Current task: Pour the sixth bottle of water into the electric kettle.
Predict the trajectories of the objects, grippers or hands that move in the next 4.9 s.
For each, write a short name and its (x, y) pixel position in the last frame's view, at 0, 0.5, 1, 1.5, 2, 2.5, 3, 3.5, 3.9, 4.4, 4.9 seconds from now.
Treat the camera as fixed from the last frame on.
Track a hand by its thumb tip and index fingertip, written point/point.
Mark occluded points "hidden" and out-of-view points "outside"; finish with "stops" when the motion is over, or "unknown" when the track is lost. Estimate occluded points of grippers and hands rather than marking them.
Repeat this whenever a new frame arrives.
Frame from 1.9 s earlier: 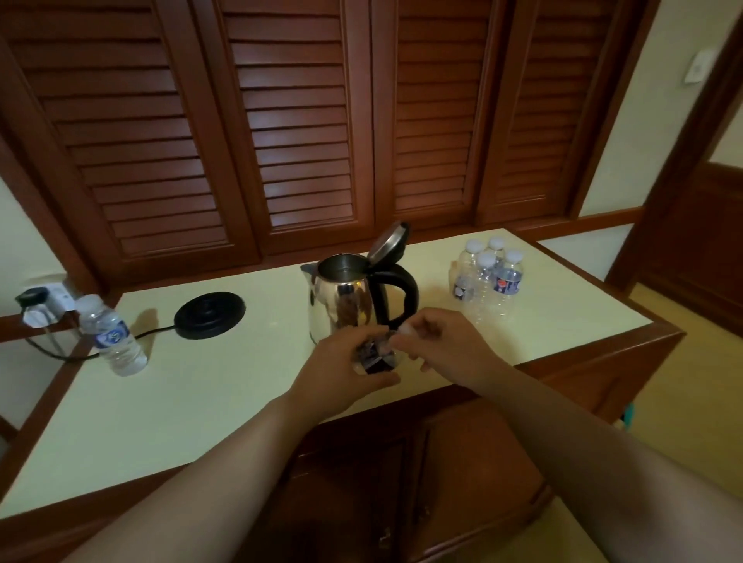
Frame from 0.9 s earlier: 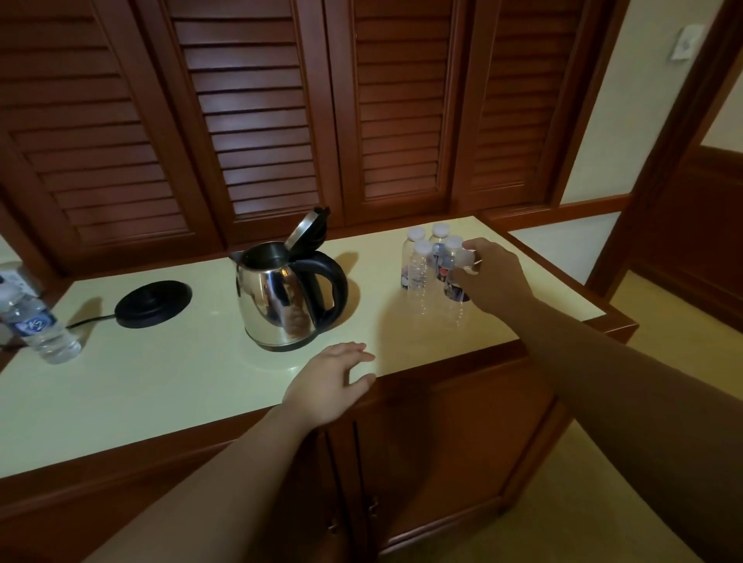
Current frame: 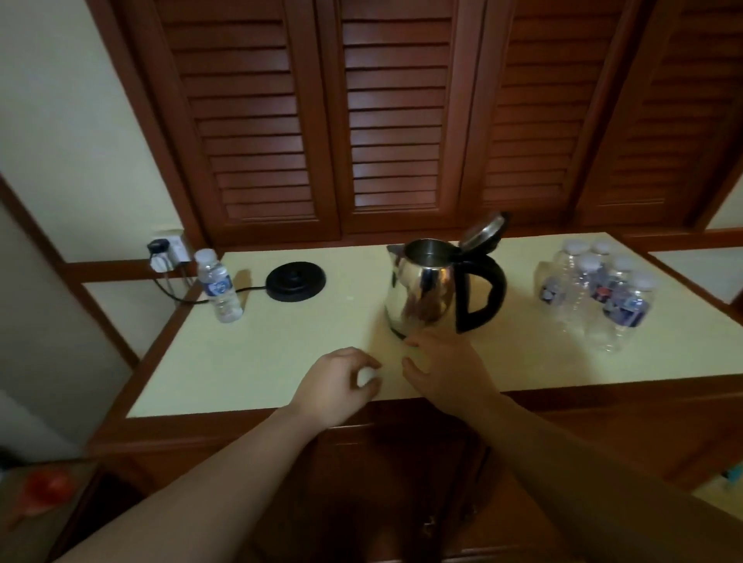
clear water bottle with blue label: (218, 287) (218, 287) (257, 292) (310, 325) (312, 326) (312, 324) (318, 327) (326, 312) (370, 255) (373, 243) (368, 235)
white bottle cap: (206, 255) (206, 255) (248, 264) (269, 277) (295, 293) (302, 289) hidden hidden hidden (377, 357) (377, 357)
left hand: (378, 379)/(380, 368) (247, 327)/(228, 318) (273, 302)/(262, 292) (326, 340)/(320, 322) (327, 343)/(323, 323) (326, 343)/(321, 323) (331, 343)/(318, 318) (341, 325)/(325, 296) (385, 271)/(376, 237) (380, 258)/(387, 217) (376, 247)/(387, 208)
right hand: (406, 359)/(410, 344) (326, 370)/(344, 336) (330, 367)/(346, 338) (275, 283)/(308, 285) (295, 296)/(290, 289) (299, 293)/(295, 283) (363, 365)/(370, 339) (443, 356)/(466, 344) (442, 354)/(473, 321) stops

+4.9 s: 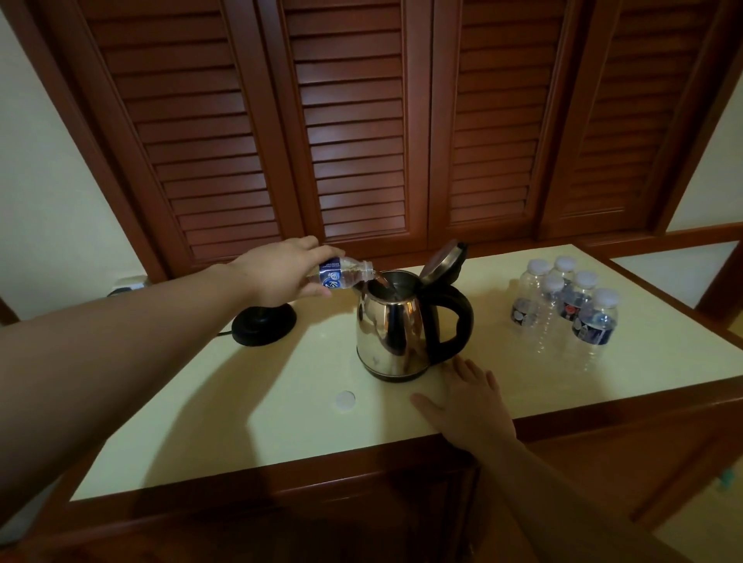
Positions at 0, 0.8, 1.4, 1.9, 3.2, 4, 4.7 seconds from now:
clear water bottle with blue label: (325, 274) (330, 260) (355, 252) (353, 252) (283, 385) (378, 395) (475, 373)
white bottle cap: (345, 399) (345, 399) (345, 399) (345, 399) (319, 368) (423, 384) hidden
left hand: (333, 287)/(342, 245) (334, 271)/(348, 232) (350, 264)/(377, 235) (353, 269)/(369, 233) (290, 402)/(296, 363) (386, 419)/(397, 373) (492, 398)/(490, 346)
right hand: (418, 390)/(442, 354) (417, 392)/(441, 359) (417, 392)/(441, 358) (417, 393)/(439, 360) (318, 371)/(322, 356) (421, 381)/(424, 382) (517, 350)/(540, 373)

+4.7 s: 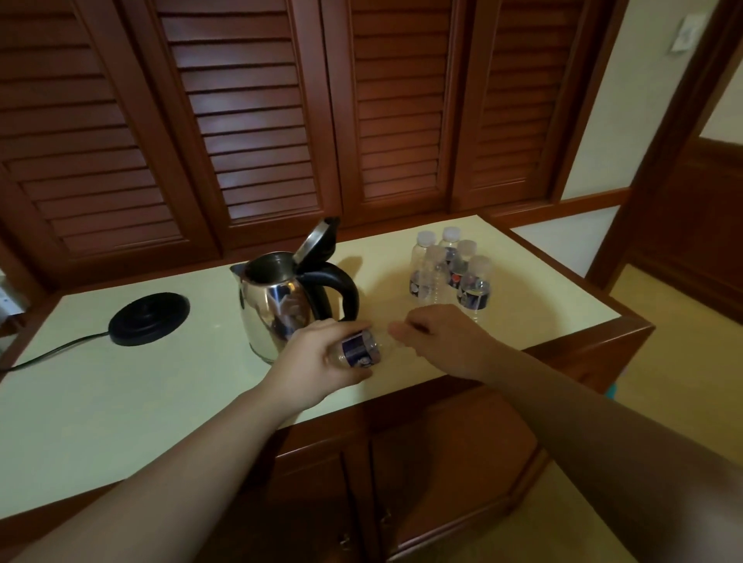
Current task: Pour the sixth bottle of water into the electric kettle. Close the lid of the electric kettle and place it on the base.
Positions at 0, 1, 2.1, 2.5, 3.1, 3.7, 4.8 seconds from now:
clear water bottle with blue label: (353, 351) (436, 310) (444, 301) (444, 301) (444, 301) (444, 301) hidden
steel electric kettle with black handle and lid: (282, 305) (282, 305) (282, 305) (277, 307) (283, 306) (263, 289) (126, 279)
left hand: (370, 373)/(369, 322) (446, 331)/(424, 313) (278, 349)/(243, 337) (274, 335)/(248, 299) (268, 336)/(255, 292) (250, 319)/(231, 266) (110, 295)/(79, 254)
right hand: (390, 323)/(417, 343) (464, 381)/(466, 357) (321, 293)/(355, 244) (249, 233)/(264, 202) (246, 288)/(280, 226) (249, 295)/(319, 233) (115, 272)/(173, 220)

